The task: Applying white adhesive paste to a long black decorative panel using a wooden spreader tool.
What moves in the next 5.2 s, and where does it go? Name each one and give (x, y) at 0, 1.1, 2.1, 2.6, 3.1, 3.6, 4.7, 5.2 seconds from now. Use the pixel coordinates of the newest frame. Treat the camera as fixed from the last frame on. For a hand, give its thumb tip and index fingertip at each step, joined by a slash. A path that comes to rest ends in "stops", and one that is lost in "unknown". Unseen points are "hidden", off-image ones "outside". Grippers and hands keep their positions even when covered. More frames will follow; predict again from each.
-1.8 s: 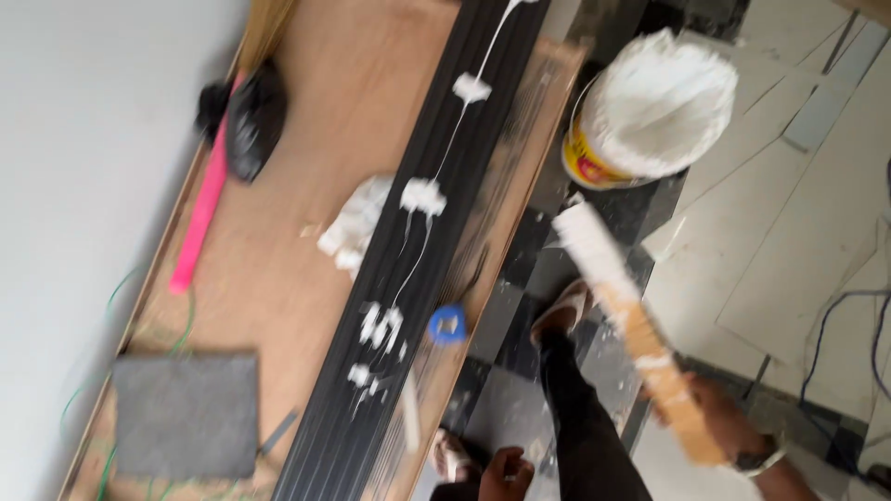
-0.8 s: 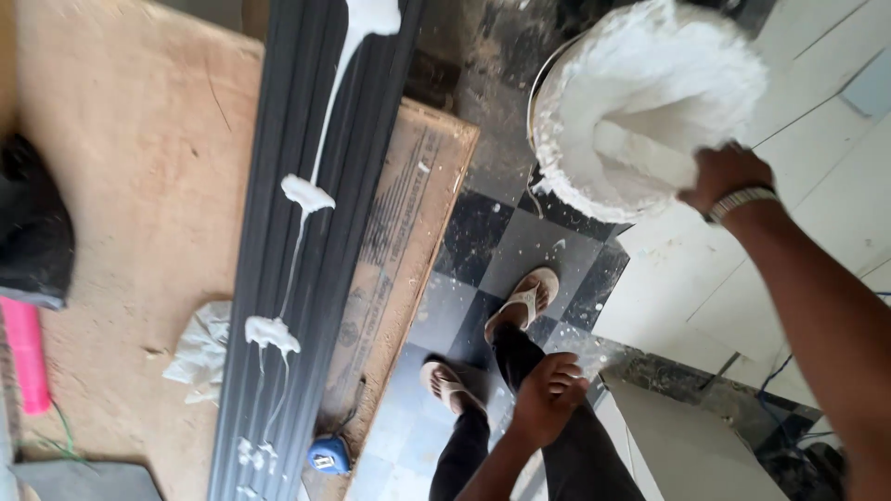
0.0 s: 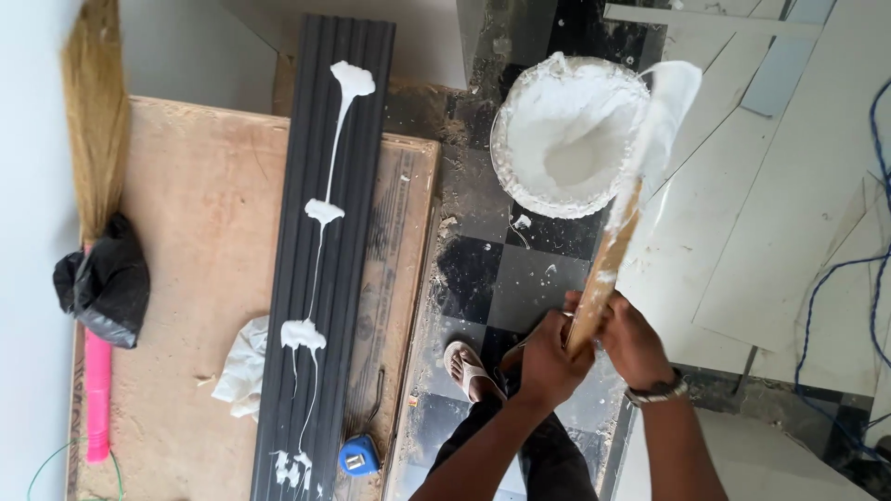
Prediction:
wooden spreader stick: (624, 220) outside outside outside outside outside (648, 451) (590, 159)
left hand: (595, 350)/(574, 331) outside outside outside outside outside outside (504, 308)/(515, 319)
right hand: (620, 305)/(585, 288) outside outside outside outside outside outside (595, 180)/(606, 170)

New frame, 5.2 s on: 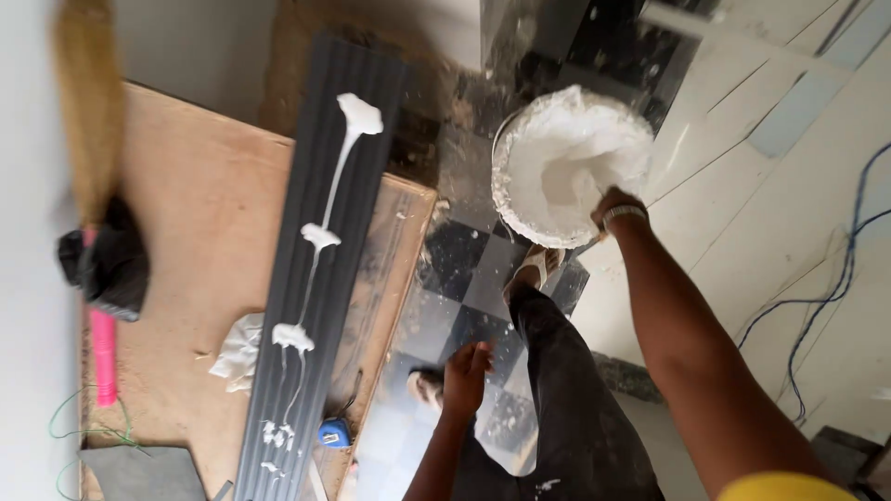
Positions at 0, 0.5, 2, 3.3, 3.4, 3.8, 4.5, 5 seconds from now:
wooden spreader stick: (594, 199) (593, 217) (649, 281) outside outside outside outside outside
left hand: (485, 353)/(493, 361) (536, 316)/(539, 316) (570, 405)/(562, 366) outside outside outside outside outside
right hand: (594, 222)/(607, 212) (611, 244)/(621, 233) (655, 352)/(562, 314) outside outside outside outside outside

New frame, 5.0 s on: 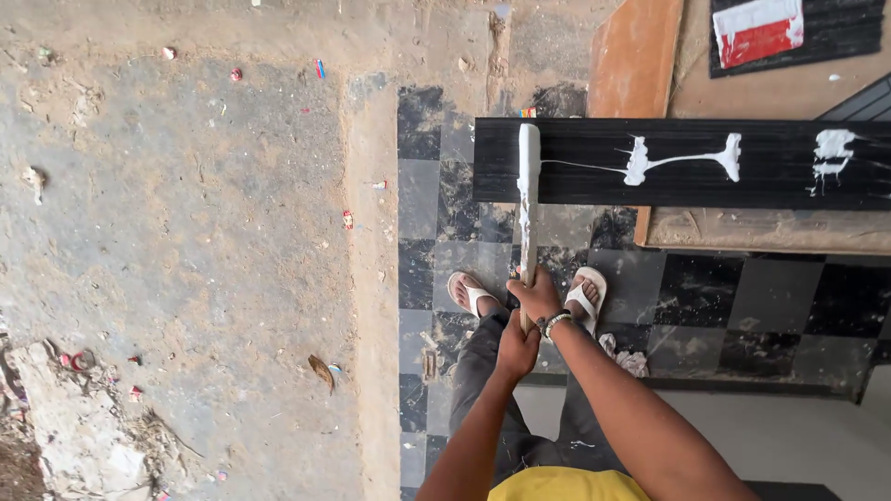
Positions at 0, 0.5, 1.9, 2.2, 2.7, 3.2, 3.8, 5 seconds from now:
wooden spreader stick: (529, 225) (511, 233) (879, 235) outside outside outside outside outside
left hand: (536, 329)/(531, 318) (542, 346)/(540, 329) (672, 316)/(648, 305) (747, 283)/(720, 272) (882, 277)/(849, 264) outside outside outside
right hand: (512, 282)/(521, 270) (511, 302)/(520, 287) (854, 302)/(874, 297) outside outside outside outside outside

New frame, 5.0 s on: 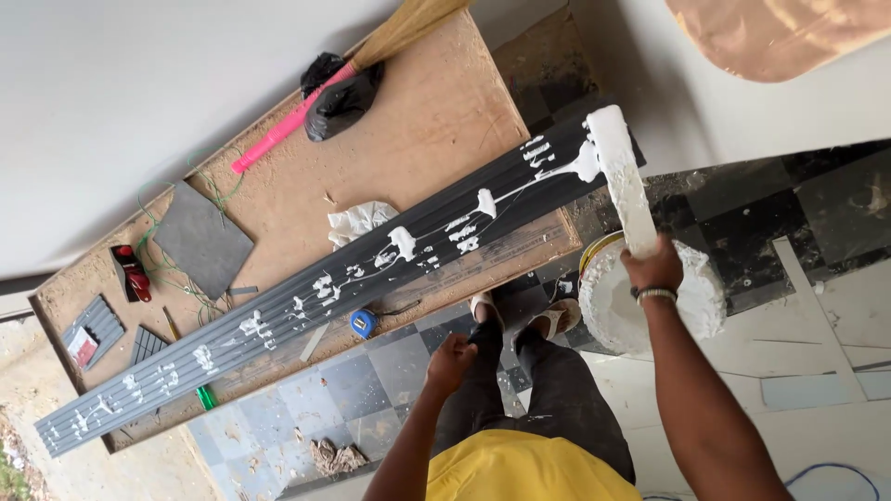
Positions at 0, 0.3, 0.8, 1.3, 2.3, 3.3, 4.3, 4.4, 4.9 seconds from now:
wooden spreader stick: (625, 186) (565, 226) (560, 266) (467, 268) (312, 362) (215, 424) (121, 454) (114, 458) (101, 467)
left hand: (474, 348)/(464, 340) (453, 337)/(441, 326) (421, 317)/(415, 306) (384, 358)/(376, 349) (258, 436)/(260, 420) (183, 486)/(192, 469) (119, 498)/(128, 488) (112, 499)/(121, 489) (107, 499)/(116, 488)
right hand: (621, 252)/(649, 240) (581, 277)/(607, 262) (550, 314)/(558, 311) (471, 322)/(482, 324) (306, 383)/(318, 382) (208, 442)/(221, 440) outside outside outside

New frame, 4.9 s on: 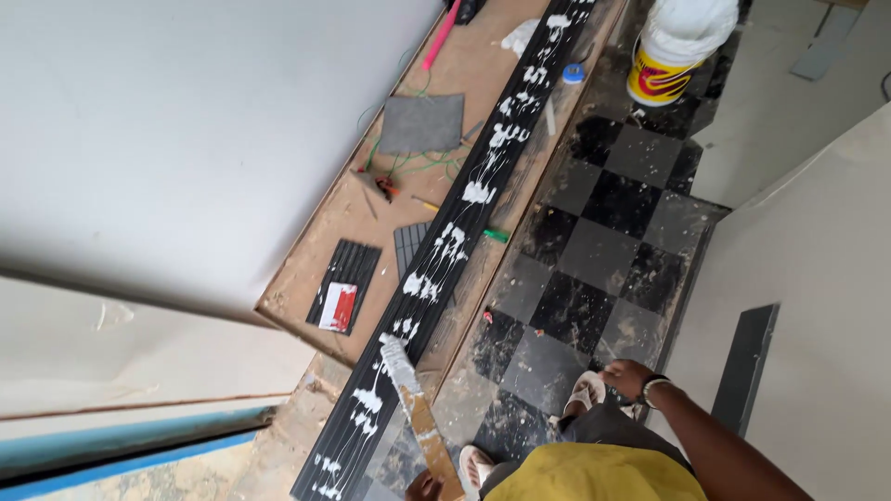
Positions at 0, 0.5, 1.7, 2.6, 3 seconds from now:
wooden spreader stick: (420, 415) (474, 275) (587, 62) outside (704, 32)
left hand: (452, 452)/(449, 444) (503, 329)/(497, 326) (626, 76)/(624, 80) outside outside/(714, 1)
right hand: (599, 374)/(611, 382) (658, 306)/(666, 312) (818, 130)/(822, 147) (726, 5)/(721, 19) (736, 33)/(735, 41)

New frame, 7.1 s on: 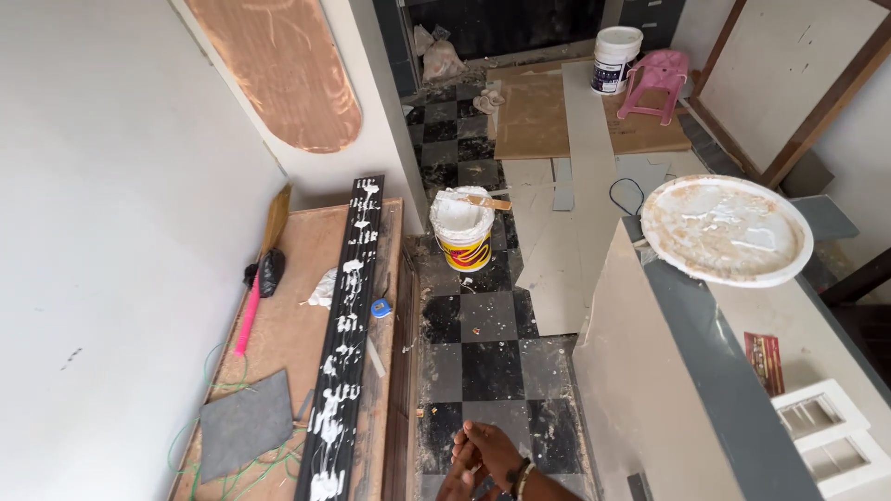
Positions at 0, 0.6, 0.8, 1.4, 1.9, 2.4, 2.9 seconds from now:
right hand: (468, 416)/(463, 441) outside (414, 496)/outside outside/(461, 491) outside outside outside

